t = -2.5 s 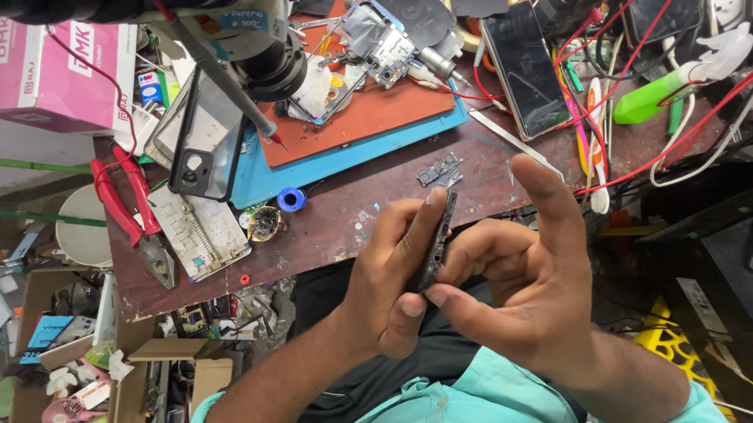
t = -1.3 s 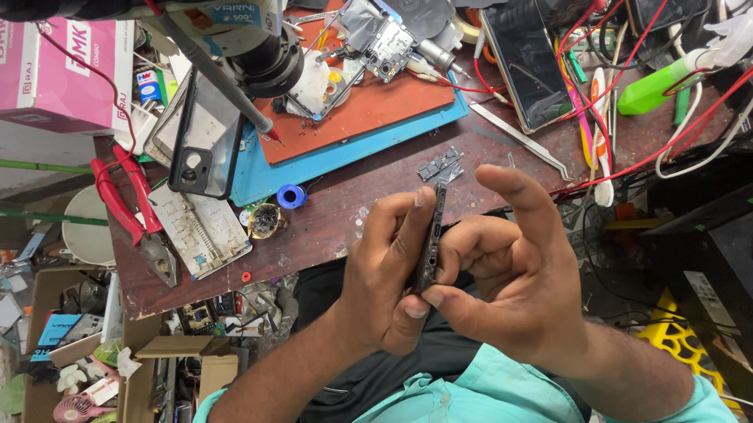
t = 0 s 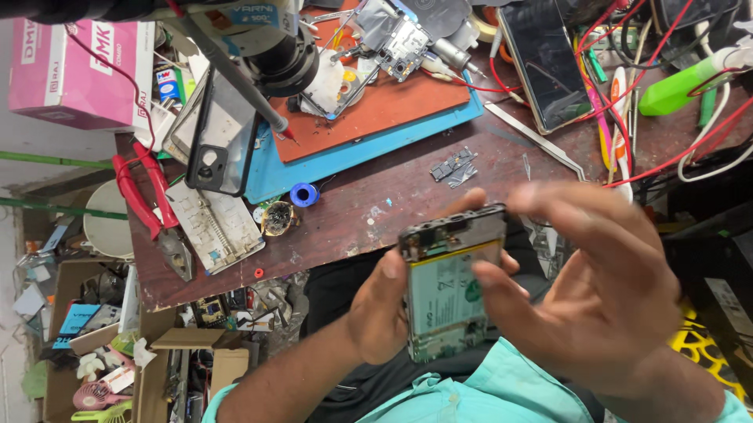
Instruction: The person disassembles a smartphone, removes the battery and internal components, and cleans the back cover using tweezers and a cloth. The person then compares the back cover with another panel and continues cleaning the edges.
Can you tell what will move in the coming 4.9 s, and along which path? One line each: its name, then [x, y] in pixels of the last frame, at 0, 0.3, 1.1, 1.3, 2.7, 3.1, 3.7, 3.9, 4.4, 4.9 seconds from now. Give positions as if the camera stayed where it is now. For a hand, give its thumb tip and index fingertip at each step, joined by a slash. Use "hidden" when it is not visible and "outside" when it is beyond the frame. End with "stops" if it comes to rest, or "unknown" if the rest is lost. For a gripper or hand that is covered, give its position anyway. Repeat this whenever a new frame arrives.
opened Vivo smartphone: [452, 284] [454, 289] [448, 292] [449, 292] [436, 240] [437, 239] [429, 236] [430, 234] [429, 232] [422, 212]
left hand: [385, 250]/[473, 198] [428, 273]/[464, 227] [405, 256]/[466, 219] [422, 270]/[462, 218] [426, 271]/[442, 194] [431, 266]/[443, 189] [421, 251]/[450, 192] [416, 248]/[450, 197] [414, 244]/[444, 189] [410, 215]/[440, 168]
right hand: [480, 265]/[559, 195] [463, 263]/[478, 205] [465, 247]/[481, 192] [462, 251]/[476, 194] [463, 239]/[492, 193] [468, 239]/[470, 199] [443, 248]/[443, 212] [446, 243]/[417, 210] [454, 233]/[415, 217] [443, 204]/[439, 172]

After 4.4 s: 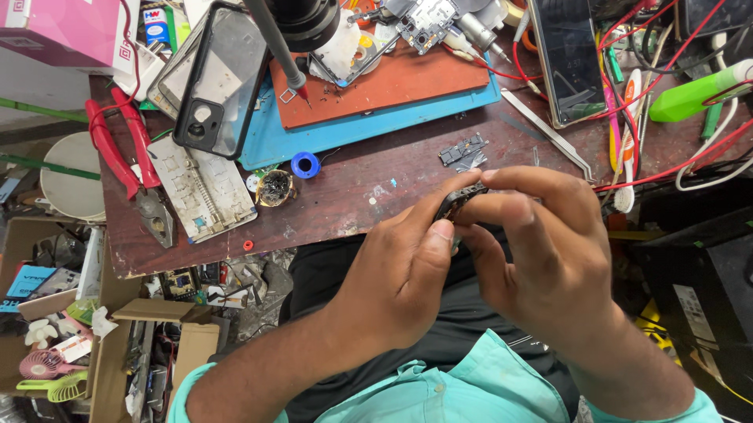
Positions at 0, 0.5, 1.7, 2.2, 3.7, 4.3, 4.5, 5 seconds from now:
opened Vivo smartphone: [456, 213] [446, 192] [421, 218] [431, 222] [428, 224] [430, 226] [432, 228] [437, 228]
curved metal tweezers: [547, 130] [547, 130] hidden [544, 124] [491, 270] [567, 242] [585, 202] [571, 189]
left hand: [439, 225]/[471, 170] [432, 195]/[465, 148] [399, 159]/[448, 137] [394, 157]/[463, 135] [390, 163]/[444, 167] [417, 162]/[454, 171] [427, 180]/[458, 173] [436, 193]/[461, 185]
right hand: [473, 218]/[473, 190] [463, 186]/[492, 145] [484, 144]/[507, 81] [562, 158]/[571, 140] [448, 223]/[466, 231] [500, 232]/[544, 204] [515, 196]/[519, 167] [505, 180]/[506, 165]

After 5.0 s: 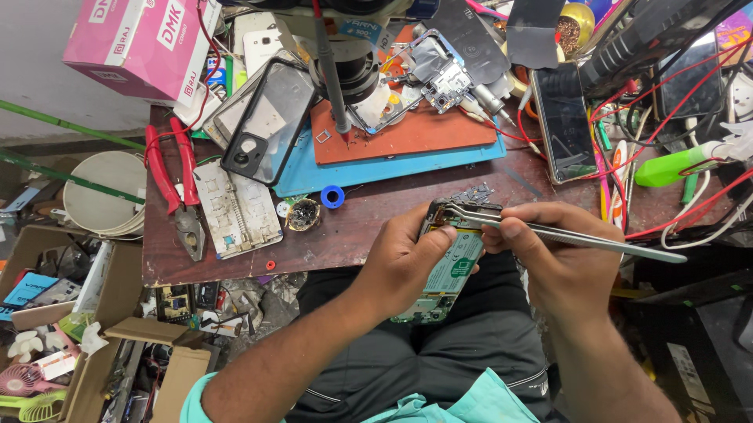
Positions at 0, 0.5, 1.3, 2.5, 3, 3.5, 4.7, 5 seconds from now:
curved metal tweezers: [567, 235] [565, 232] [586, 243] [558, 219] [574, 235] [566, 234] [525, 215] [522, 214]
left hand: [450, 230]/[471, 224] [447, 231]/[471, 222] [435, 230]/[472, 203] [443, 223]/[466, 215] [435, 238]/[470, 210] [432, 234]/[468, 205] [431, 232]/[462, 202] [434, 227]/[462, 200]
right hand: [510, 223]/[512, 210] [511, 222]/[509, 212] [529, 230]/[526, 225] [530, 219]/[520, 225] [520, 233]/[516, 226] [514, 233]/[512, 221] [507, 207]/[492, 216] [502, 207]/[490, 217]

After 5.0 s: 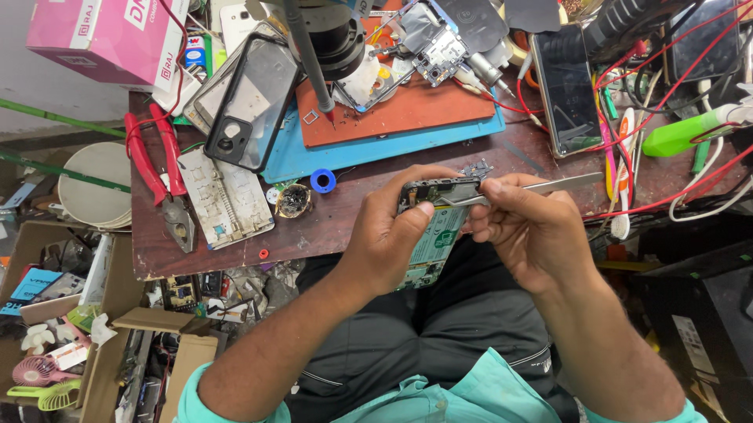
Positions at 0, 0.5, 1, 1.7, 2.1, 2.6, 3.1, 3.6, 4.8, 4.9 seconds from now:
curved metal tweezers: [522, 192] [529, 196] [540, 214] [557, 249] [563, 261] [549, 256] [534, 267] [519, 275] [533, 272] [527, 277]
left hand: [428, 209]/[457, 179] [418, 192]/[443, 180] [410, 194]/[435, 165] [414, 219]/[457, 172] [413, 233]/[455, 182] [413, 221]/[451, 174] [407, 214]/[451, 171] [408, 217]/[450, 171] [414, 226]/[448, 173] [413, 224]/[448, 175]
right hand: [500, 185]/[488, 195] [498, 196]/[490, 195] [494, 206]/[501, 189] [491, 217]/[507, 209] [496, 231]/[512, 223] [486, 225]/[503, 219] [473, 238]/[494, 229] [471, 237]/[485, 238] [478, 236]/[502, 238] [478, 238]/[495, 242]

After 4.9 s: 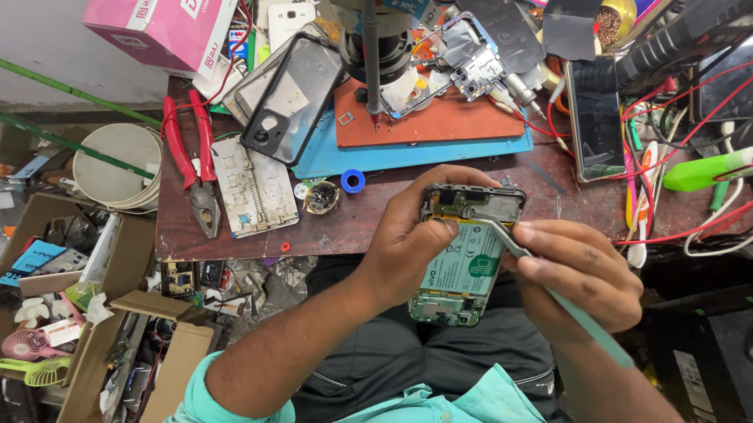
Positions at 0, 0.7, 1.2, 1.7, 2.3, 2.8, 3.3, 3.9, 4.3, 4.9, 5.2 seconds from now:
opened Vivo smartphone: [462, 257] [461, 254] [462, 254] [466, 251] [472, 240] [473, 243] [476, 244] [464, 240] [461, 232] [470, 258] [487, 287]
curved metal tweezers: [557, 293] [527, 299] [571, 301] [566, 302] [539, 296] [543, 319] [528, 342] [468, 347] [473, 352] [556, 349] [646, 329]
left hand: [448, 231]/[486, 187] [448, 231]/[488, 187] [434, 213]/[487, 189] [425, 209]/[489, 190] [416, 217]/[481, 162] [421, 227]/[484, 176] [426, 238]/[486, 185] [409, 251]/[444, 180] [406, 256]/[436, 187] [396, 245]/[464, 212] [422, 256]/[499, 234]
right hand: [508, 251]/[527, 255] [492, 256]/[500, 263] [527, 265]/[546, 255] [508, 268]/[528, 247] [484, 259]/[495, 247] [494, 274]/[512, 270] [480, 292]/[518, 288] [439, 307]/[452, 300] [437, 313]/[448, 301] [512, 315]/[543, 310] [612, 305]/[634, 282]

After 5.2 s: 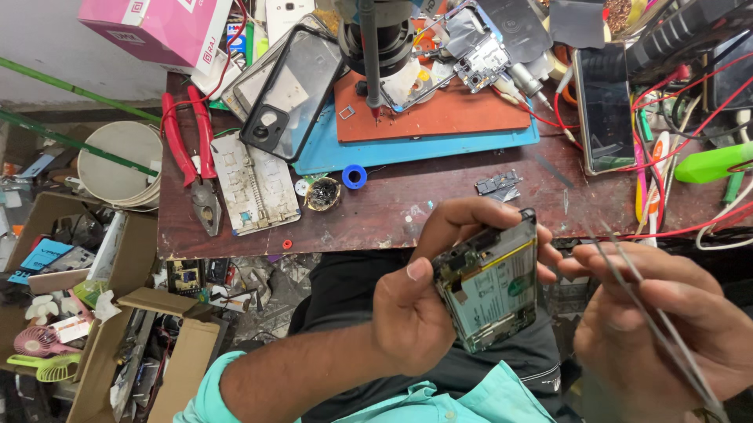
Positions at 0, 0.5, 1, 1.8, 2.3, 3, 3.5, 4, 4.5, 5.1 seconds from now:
opened Vivo smartphone: [492, 286] [509, 309] [515, 304] [503, 315] [502, 322] [500, 315] [500, 310] [505, 312] [508, 295] [508, 276]
curved metal tweezers: [659, 329] [697, 353] [666, 372] [670, 361] [701, 334] [666, 349] [629, 379] [632, 377] [619, 364] [655, 335]
left hand: [425, 255]/[504, 231] [457, 263]/[569, 245] [486, 351]/[565, 257] [475, 305]/[561, 227] [474, 316]/[560, 237] [471, 312]/[538, 222] [503, 323]/[535, 244] [488, 283]/[526, 242] [515, 292]/[525, 248] [512, 278]/[529, 234]
right hand: [623, 303]/[646, 280] [654, 350]/[725, 335] [618, 339]/[689, 326] [612, 327]/[645, 312] [662, 326]/[682, 284] [598, 343]/[624, 285] [576, 349]/[604, 332] [584, 346]/[609, 330] [566, 334]/[597, 319] [580, 301]/[582, 299]

